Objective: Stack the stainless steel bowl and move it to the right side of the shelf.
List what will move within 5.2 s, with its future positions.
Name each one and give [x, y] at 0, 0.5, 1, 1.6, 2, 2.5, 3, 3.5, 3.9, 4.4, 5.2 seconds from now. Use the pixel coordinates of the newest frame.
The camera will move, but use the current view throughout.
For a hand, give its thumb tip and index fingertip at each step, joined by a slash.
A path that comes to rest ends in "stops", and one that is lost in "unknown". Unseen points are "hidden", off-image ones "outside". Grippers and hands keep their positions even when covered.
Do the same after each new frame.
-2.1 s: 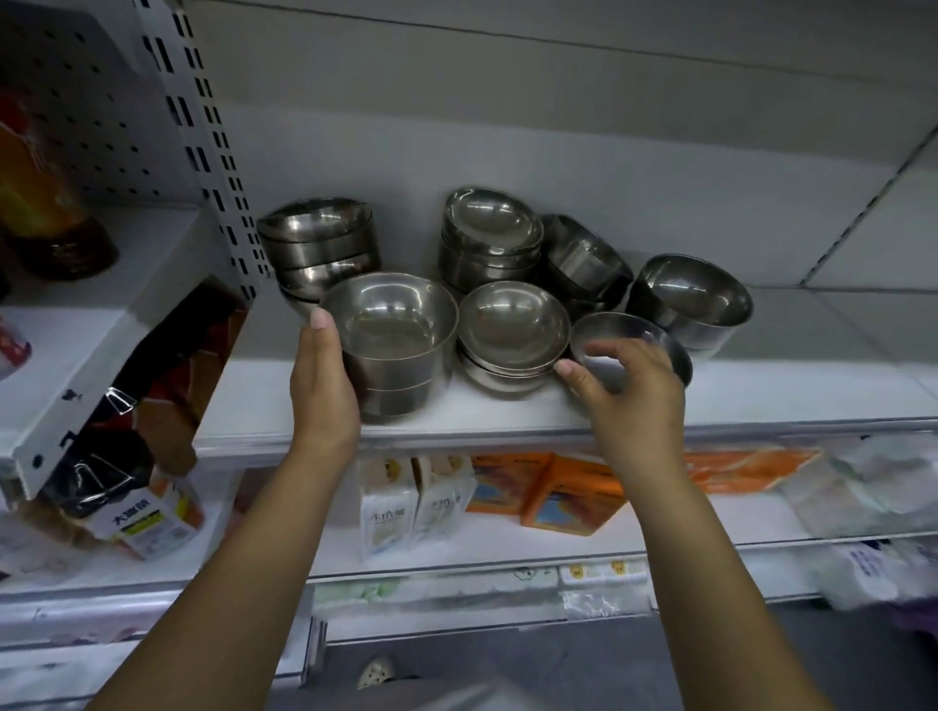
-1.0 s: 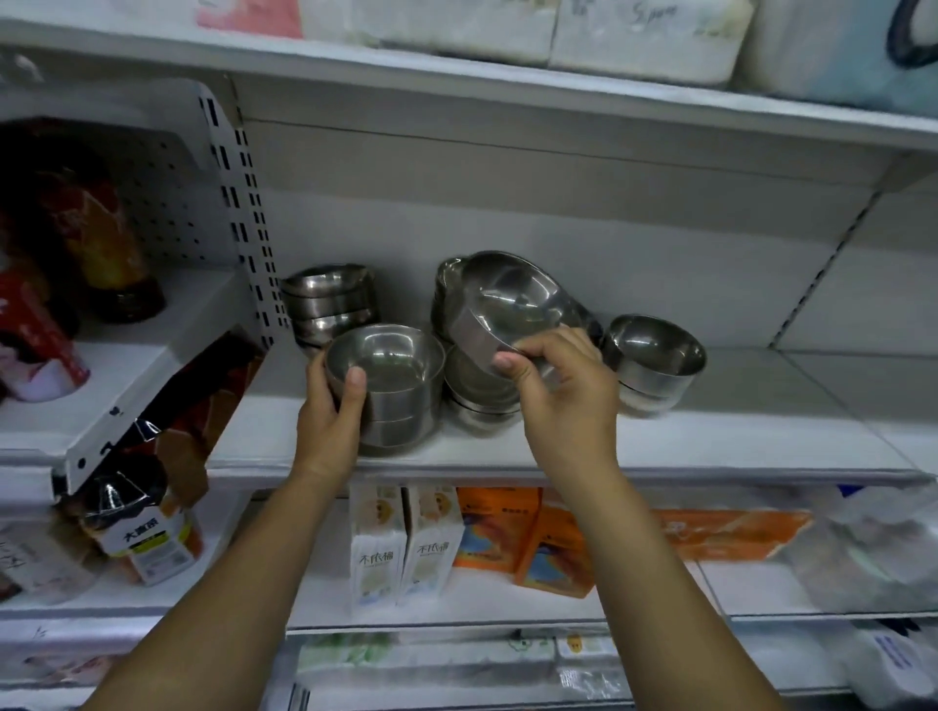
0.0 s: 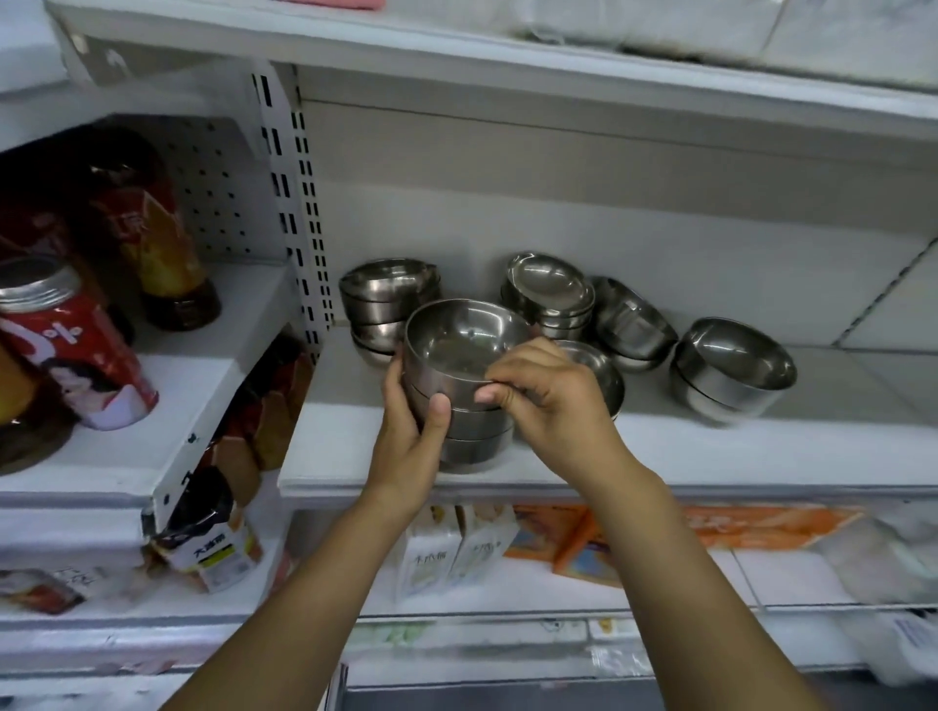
stack of two steel bowls: [466, 432] [466, 432] [466, 432] [466, 432] [466, 432] [466, 432] [466, 432] [466, 432] [454, 412] [446, 406] [651, 504]
straight-sided steel bowl: [467, 352] [464, 352] [464, 352] [464, 352] [464, 352] [464, 352] [464, 352] [464, 352] [453, 346] [426, 337] [672, 396]
straight-sided steel bowl: [736, 364] [736, 364] [736, 364] [737, 356] [740, 338] [678, 310] [545, 275] [598, 327] [587, 357] stops
left hand: [442, 386]/[404, 342] [491, 410]/[403, 348] [535, 410]/[415, 368] [532, 411]/[414, 378] [528, 411]/[415, 377] [530, 419]/[419, 368] [485, 428]/[408, 341] [489, 415]/[418, 329] [486, 412]/[411, 329] [448, 393]/[394, 332] [671, 416]/[628, 395]
right hand: [477, 389]/[481, 386] [533, 360]/[528, 348] [655, 364]/[662, 354] [698, 378]/[694, 378] [723, 373]/[725, 374] [683, 351]/[689, 347] [569, 314]/[571, 300] [599, 362]/[600, 349] [577, 401]/[575, 400] [545, 373]/[553, 343] [775, 420]/[741, 383]

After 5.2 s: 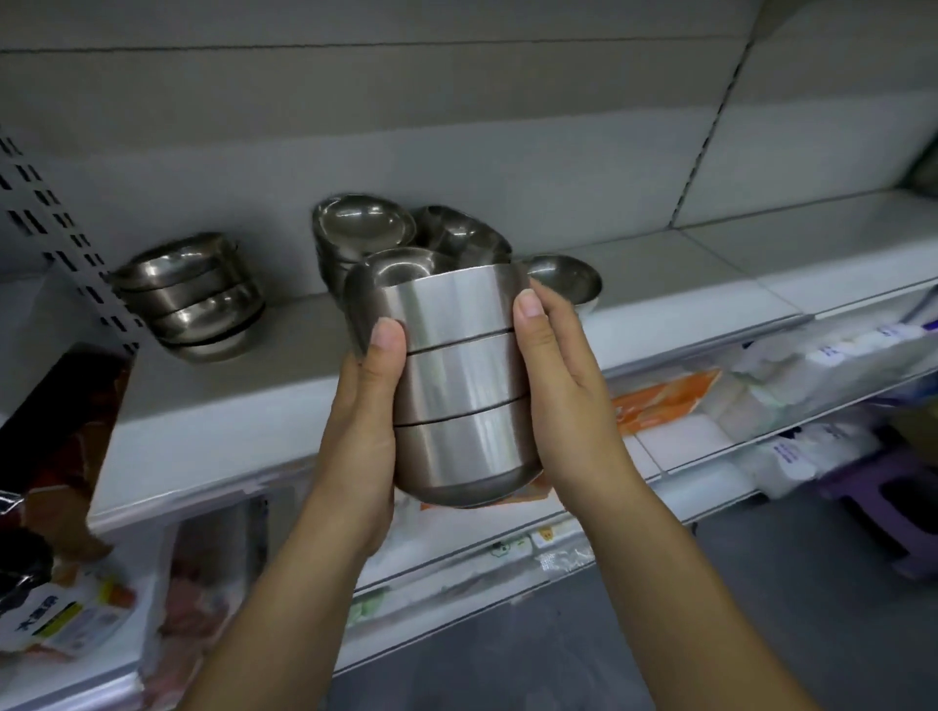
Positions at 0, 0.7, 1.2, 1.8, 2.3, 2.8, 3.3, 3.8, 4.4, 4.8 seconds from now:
stack of two steel bowls: [462, 418] outside outside outside outside outside outside outside outside outside
straight-sided steel bowl: [448, 306] outside outside outside outside outside outside outside outside outside
left hand: [400, 324]/[421, 317] outside outside outside outside outside outside outside/[929, 176] outside/[904, 169] [932, 193]/[895, 181]
right hand: [524, 302]/[508, 276] outside outside outside outside outside outside outside outside/[932, 184] outside/[936, 194]

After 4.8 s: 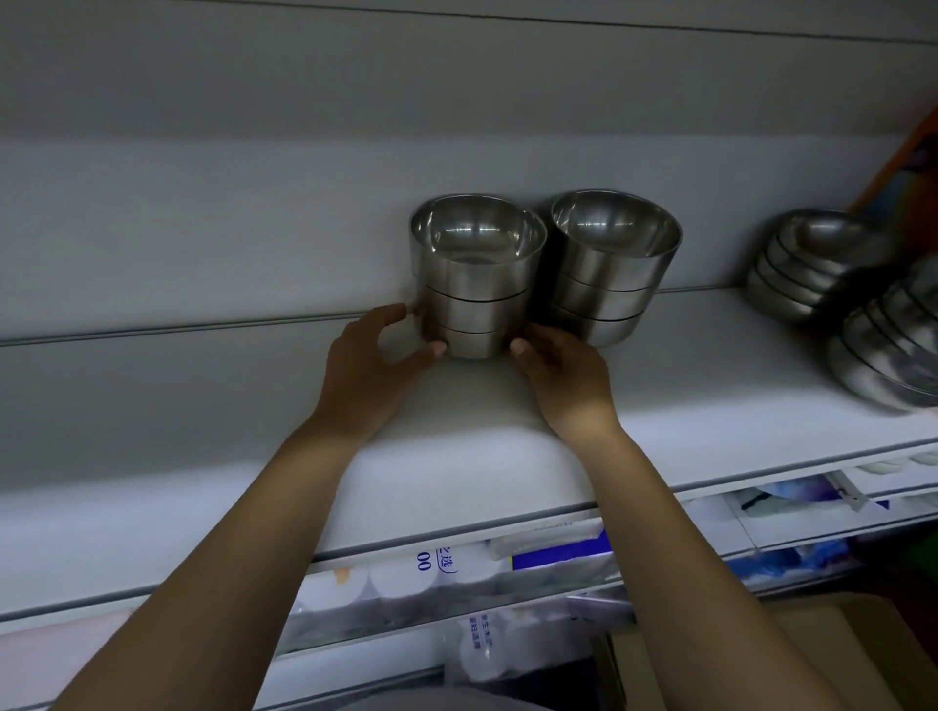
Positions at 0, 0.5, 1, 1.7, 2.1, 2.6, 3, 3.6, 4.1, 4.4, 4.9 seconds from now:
stack of two steel bowls: [472, 324] [434, 326] hidden hidden hidden hidden hidden hidden hidden hidden hidden
straight-sided steel bowl: [476, 245] [446, 250] hidden hidden hidden hidden hidden hidden hidden hidden hidden
left hand: [441, 344]/[409, 306] [132, 454]/[114, 406] outside unknown
right hand: [513, 346]/[518, 336] [285, 428]/[310, 385] outside outside outside outside outside outside outside outside outside

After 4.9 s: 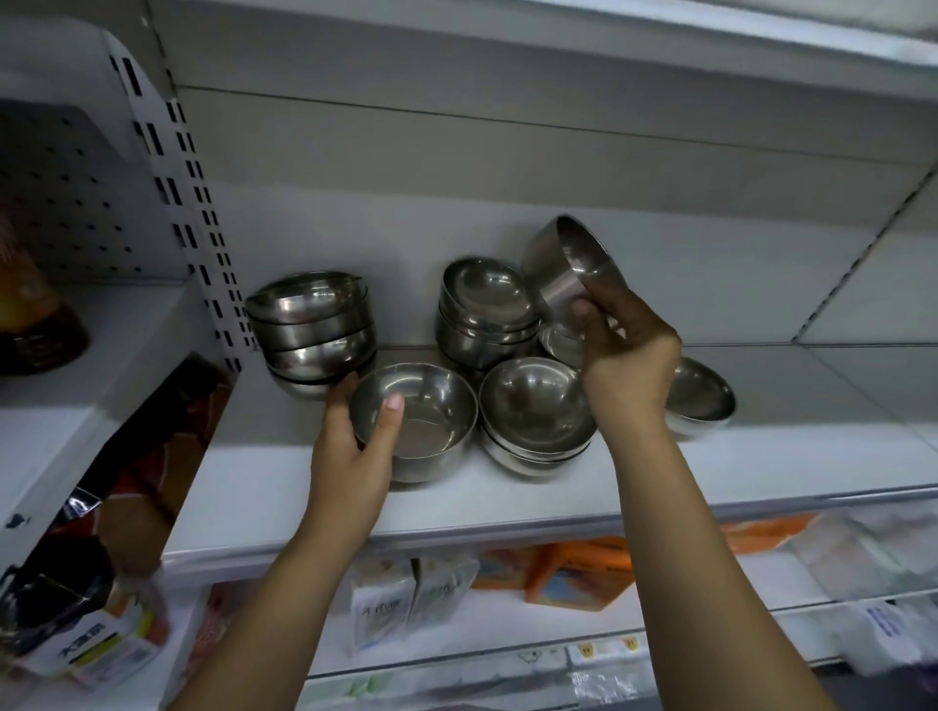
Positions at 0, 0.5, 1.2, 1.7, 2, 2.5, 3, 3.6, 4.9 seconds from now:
straight-sided steel bowl: [413, 419] [413, 419] [413, 419] [413, 419] [413, 419] [393, 484] [419, 468] [426, 465] [426, 465]
straight-sided steel bowl: [572, 273] [437, 364] [410, 397] [413, 399] [393, 403] [369, 405] stops
rounded steel bowl: [490, 293] [490, 293] [490, 293] [490, 293] [490, 293] [490, 293] [483, 284] [535, 271] [624, 414]
left hand: [394, 393]/[367, 360] [326, 384]/[344, 366] [339, 386]/[357, 365] [337, 378]/[346, 359] [321, 380]/[339, 366] [301, 402]/[304, 381] [375, 398]/[297, 376] [453, 434]/[382, 443] [568, 411]/[557, 417]
right hand: [582, 307]/[575, 282] [461, 410]/[448, 395] [422, 436]/[410, 414] [449, 404]/[460, 359] [438, 402]/[450, 371] [487, 329]/[487, 326] [465, 318]/[477, 336] [563, 294]/[555, 291] [657, 440]/[643, 420]

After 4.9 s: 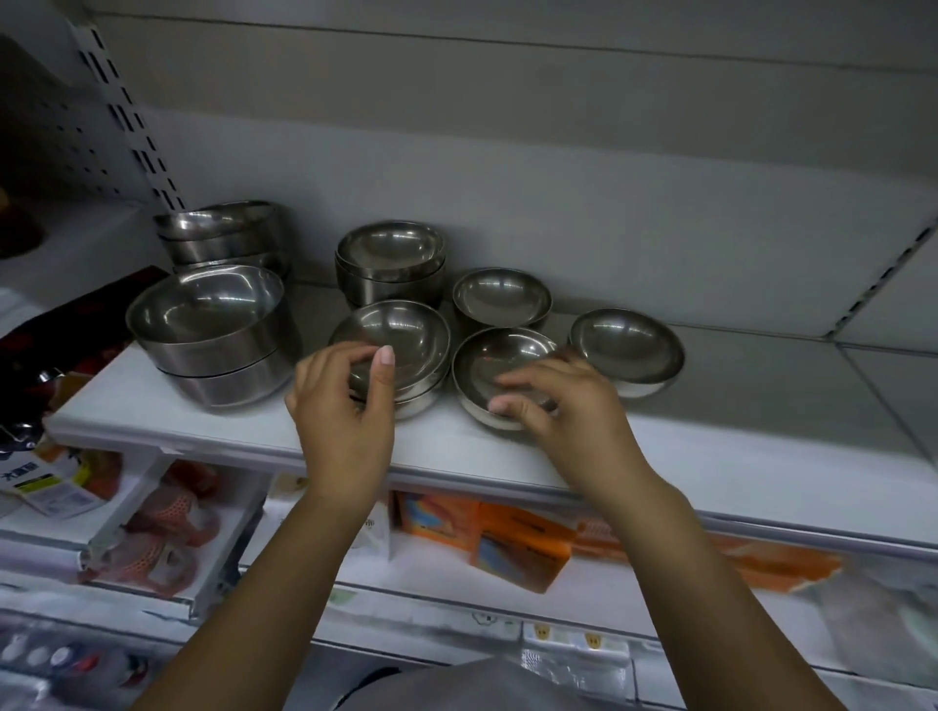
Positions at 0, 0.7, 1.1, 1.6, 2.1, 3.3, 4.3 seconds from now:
rounded steel bowl: [390, 249] [388, 251] [421, 197] [483, 231] [592, 232] [748, 369] [748, 369]
straight-sided steel bowl: [390, 284] [390, 284] [390, 284] [400, 266] [463, 217] [592, 290] [161, 244]
left hand: [384, 352]/[387, 359] [363, 309]/[353, 304] [369, 276]/[362, 256] [389, 283]/[380, 286] [436, 211]/[432, 230] [557, 261]/[563, 281] [23, 233]/[60, 179]
right hand: [490, 402]/[493, 381] [393, 282]/[401, 271] [445, 227]/[443, 216] [506, 261]/[503, 256] [601, 278]/[603, 268] [669, 283]/[698, 264] [61, 233]/[169, 203]

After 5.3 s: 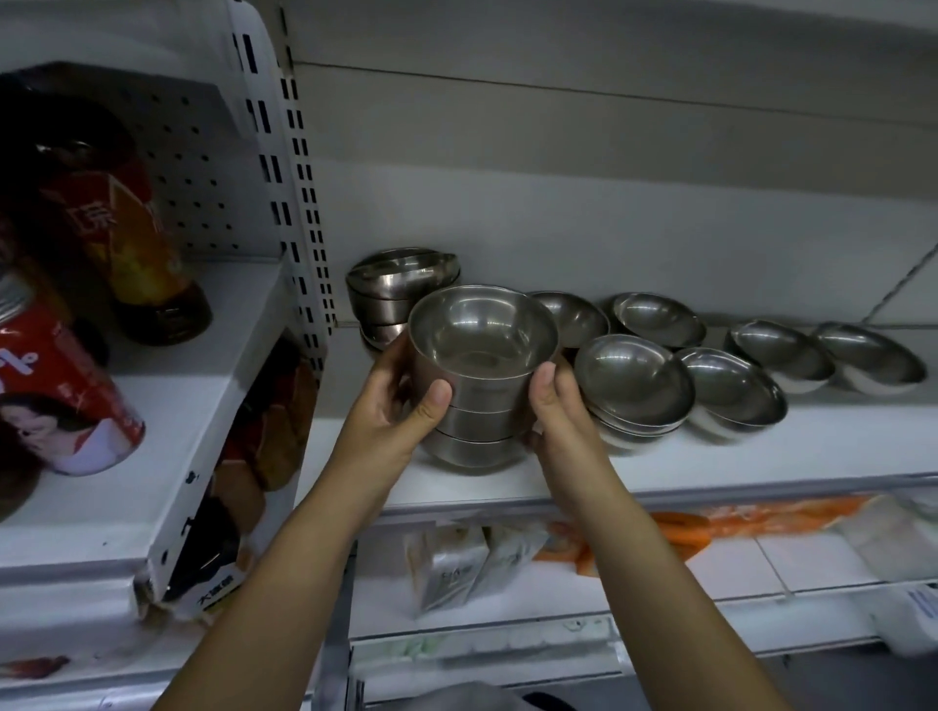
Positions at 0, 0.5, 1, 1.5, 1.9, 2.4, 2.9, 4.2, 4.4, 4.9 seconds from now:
straight-sided steel bowl: [478, 452] [500, 467] [741, 540] outside outside outside outside outside outside outside
straight-sided steel bowl: [479, 424] [506, 434] [788, 502] outside outside outside outside outside outside outside
straight-sided steel bowl: [482, 346] [516, 344] [849, 402] outside outside outside outside outside outside outside
left hand: [464, 384]/[431, 327] [492, 389]/[451, 337] [837, 470]/[737, 377] outside outside outside outside outside outside outside
right hand: [528, 365]/[521, 335] [572, 387]/[557, 344] outside/[842, 408] outside outside outside outside outside outside outside

